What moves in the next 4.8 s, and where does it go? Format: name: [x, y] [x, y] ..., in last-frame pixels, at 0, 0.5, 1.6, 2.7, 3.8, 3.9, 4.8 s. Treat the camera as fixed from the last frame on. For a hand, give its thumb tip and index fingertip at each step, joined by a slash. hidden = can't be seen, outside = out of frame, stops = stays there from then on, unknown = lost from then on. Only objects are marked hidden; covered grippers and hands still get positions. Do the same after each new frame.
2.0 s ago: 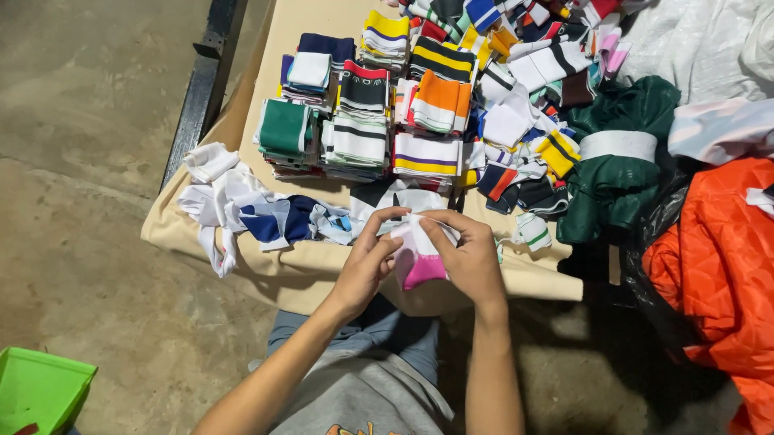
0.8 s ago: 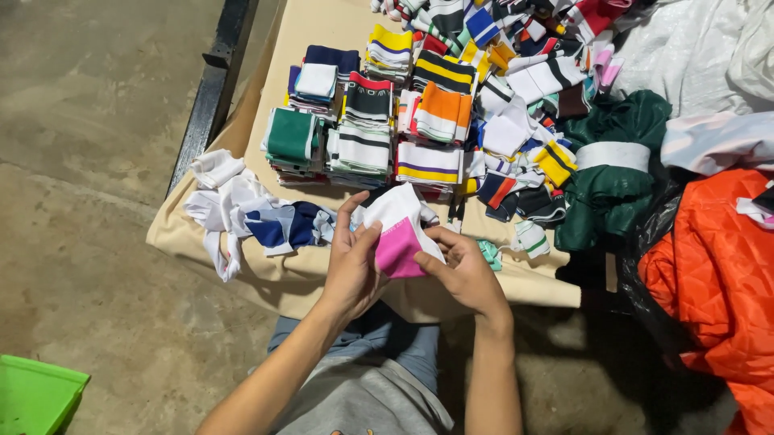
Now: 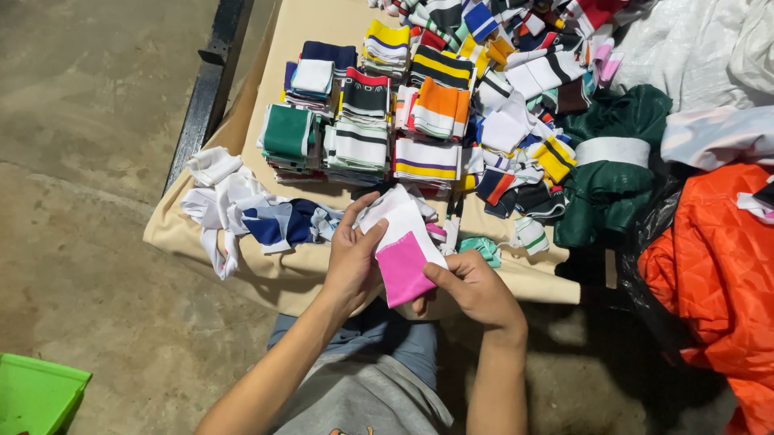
black, white and pink fabric cuff bundle: [403, 248] [410, 262] [403, 235] [397, 246] [414, 240] [413, 241] [403, 248]
left hand: [386, 223]/[377, 196] [396, 241]/[392, 207] [401, 253]/[393, 230] [389, 222]/[374, 202] [406, 260]/[399, 222] [405, 257]/[395, 220] [394, 240]/[385, 220]
right hand: [413, 268]/[425, 308] [433, 271]/[432, 313] [418, 268]/[409, 252] [410, 285]/[406, 284] [435, 211]/[430, 206] [435, 212]/[431, 207] [403, 277]/[394, 274]

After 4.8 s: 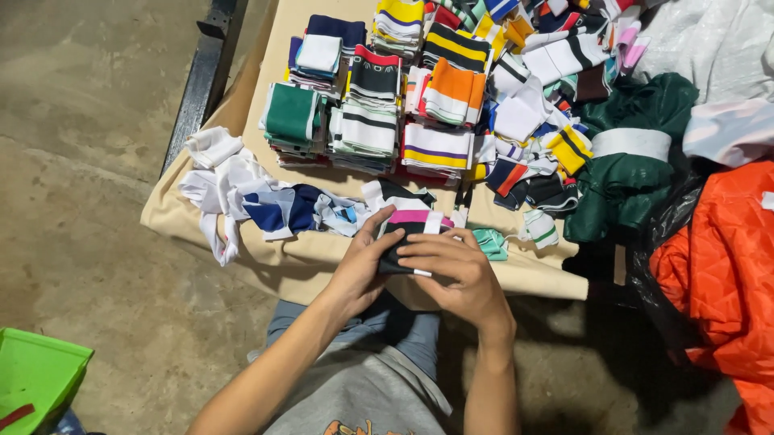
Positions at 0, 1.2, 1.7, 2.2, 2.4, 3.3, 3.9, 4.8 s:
black, white and pink fabric cuff bundle: [409, 239] [432, 225] [420, 268] [428, 263] [442, 254] [421, 247] [424, 242] [404, 232]
left hand: [399, 231]/[390, 209] [392, 211]/[403, 222] [393, 214]/[430, 211] [407, 248]/[377, 208] [415, 240]/[392, 209] [391, 201]/[436, 218] [405, 198]/[425, 206] [405, 215]/[400, 234]
right hand: [409, 270]/[400, 267] [451, 235]/[453, 227] [441, 294]/[436, 294] [465, 271]/[458, 266] [486, 257]/[481, 251] [443, 254]/[441, 245] [452, 221]/[445, 210] [418, 263]/[406, 250]

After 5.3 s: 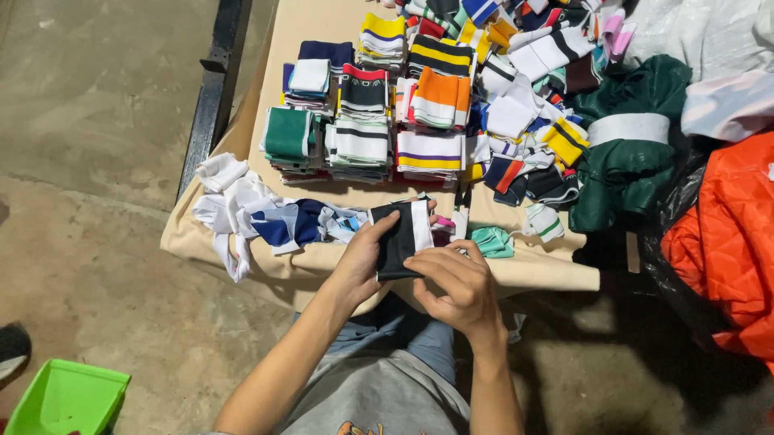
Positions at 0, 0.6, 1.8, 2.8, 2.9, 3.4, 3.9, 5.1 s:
black, white and pink fabric cuff bundle: [400, 238] [407, 234] [417, 236] [451, 94] [453, 95] [444, 100] stops
white-handled thread snips: [461, 216] [461, 216] [461, 216] [461, 216] [461, 216] [461, 216] [461, 216] [478, 211]
left hand: [414, 198]/[412, 211] [402, 212]/[426, 205] [414, 230]/[434, 211] [438, 79]/[438, 41] [438, 80]/[442, 62] [431, 118]/[441, 75] [431, 141]/[444, 86] [405, 225]/[404, 217]
right hand: [415, 272]/[405, 268] [428, 246]/[418, 237] [434, 233]/[437, 219] [465, 81]/[479, 70] [466, 79]/[487, 63] [442, 113]/[444, 66] [442, 134]/[464, 84] [468, 233]/[478, 236]

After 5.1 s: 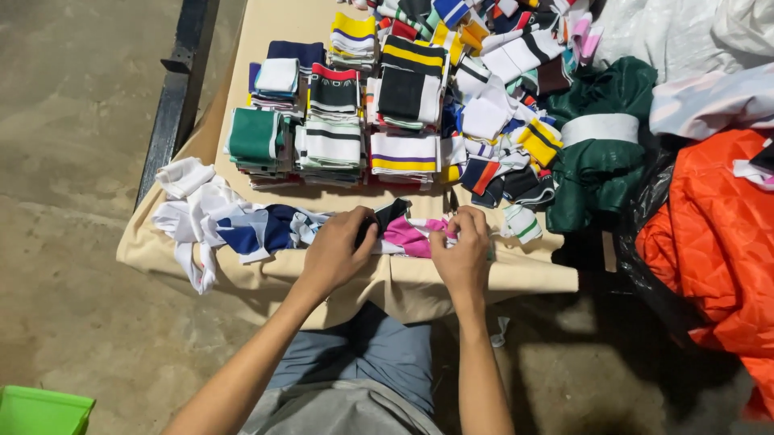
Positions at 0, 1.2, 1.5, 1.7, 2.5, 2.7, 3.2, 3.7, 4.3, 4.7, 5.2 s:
white-handled thread snips: [451, 213] [443, 204] [439, 208] [437, 211] [464, 219] [491, 215] [489, 73] [512, 75] [548, 50] [554, 33] [563, 19]
white cuff bundle with black stripe: [472, 76] [472, 76] [472, 76] [472, 76] [472, 76] [472, 76] [475, 74] [487, 71] [493, 71] [484, 68] [504, 23]
left hand: [377, 229]/[375, 220] [391, 227]/[376, 230] [392, 233]/[379, 229] [391, 233]/[380, 230] [388, 236]/[378, 231] [393, 237]/[383, 232] [477, 199]/[473, 200] [471, 197]/[463, 203] [502, 42]/[489, 83] [502, 58]/[492, 32] [480, 25]/[456, 36]
right hand: [442, 235]/[452, 239] [436, 226]/[447, 216] [433, 223]/[445, 216] [433, 224]/[445, 217] [436, 227]/[465, 204] [468, 211]/[475, 205] [474, 78]/[486, 65] [493, 63]/[503, 63] [507, 74]/[513, 61] [509, 51]/[515, 35] [520, 19]/[529, 9]

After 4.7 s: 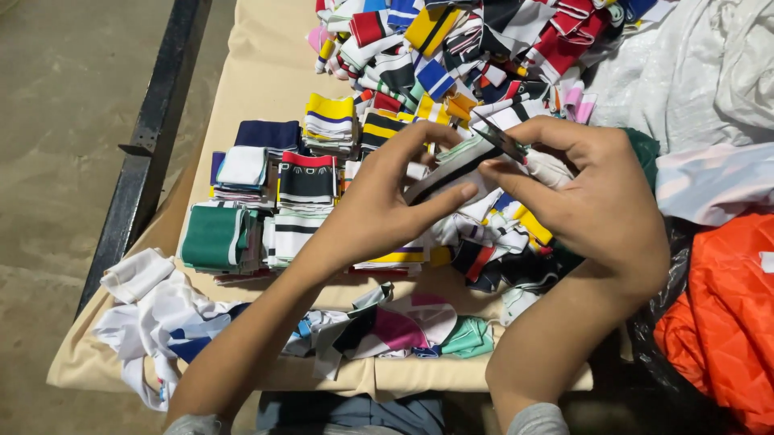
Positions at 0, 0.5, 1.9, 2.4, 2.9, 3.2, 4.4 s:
white-handled thread snips: [532, 157] [541, 143] [505, 171] [513, 158] [498, 203] [512, 173] [463, 223]
white cuff bundle with black stripe: [457, 173] [475, 130] [453, 157] [460, 177] [459, 173] [457, 183] [412, 212]
left hand: [472, 190]/[460, 153] [442, 157]/[416, 165] [440, 135]/[479, 156] [453, 152]/[488, 156] [441, 155]/[457, 120] [448, 165]/[474, 131] [393, 226]/[383, 175]
right hand: [481, 172]/[487, 155] [491, 140]/[501, 129] [466, 186]/[472, 154] [474, 176]/[486, 148] [465, 233]/[460, 199] [474, 188]/[478, 160] [427, 220]/[437, 207]

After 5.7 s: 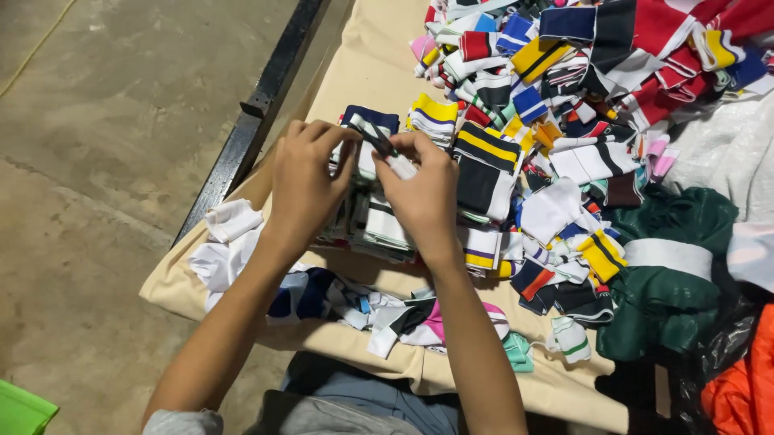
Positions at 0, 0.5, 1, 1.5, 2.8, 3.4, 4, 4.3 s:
white-handled thread snips: [391, 155] [381, 143] [569, 211] [558, 210] [528, 321] [485, 333] [475, 335] [489, 345]
yellow cuff bundle with white stripe: [519, 133] [519, 133] [519, 133] [519, 133] [493, 294] [451, 302] [443, 311] [443, 313]
left hand: [353, 146]/[359, 142] [341, 146]/[343, 136] [523, 318]/[521, 305] [532, 320]/[525, 317] [499, 306]/[513, 308] [449, 292]/[472, 306] [442, 281]/[469, 294] [444, 278]/[473, 285]
right hand: [373, 156]/[386, 145] [369, 152]/[381, 136] [557, 206]/[566, 207] [550, 210]/[562, 203] [511, 305]/[505, 297] [466, 319]/[474, 309] [455, 322]/[474, 287] [463, 338]/[462, 331]

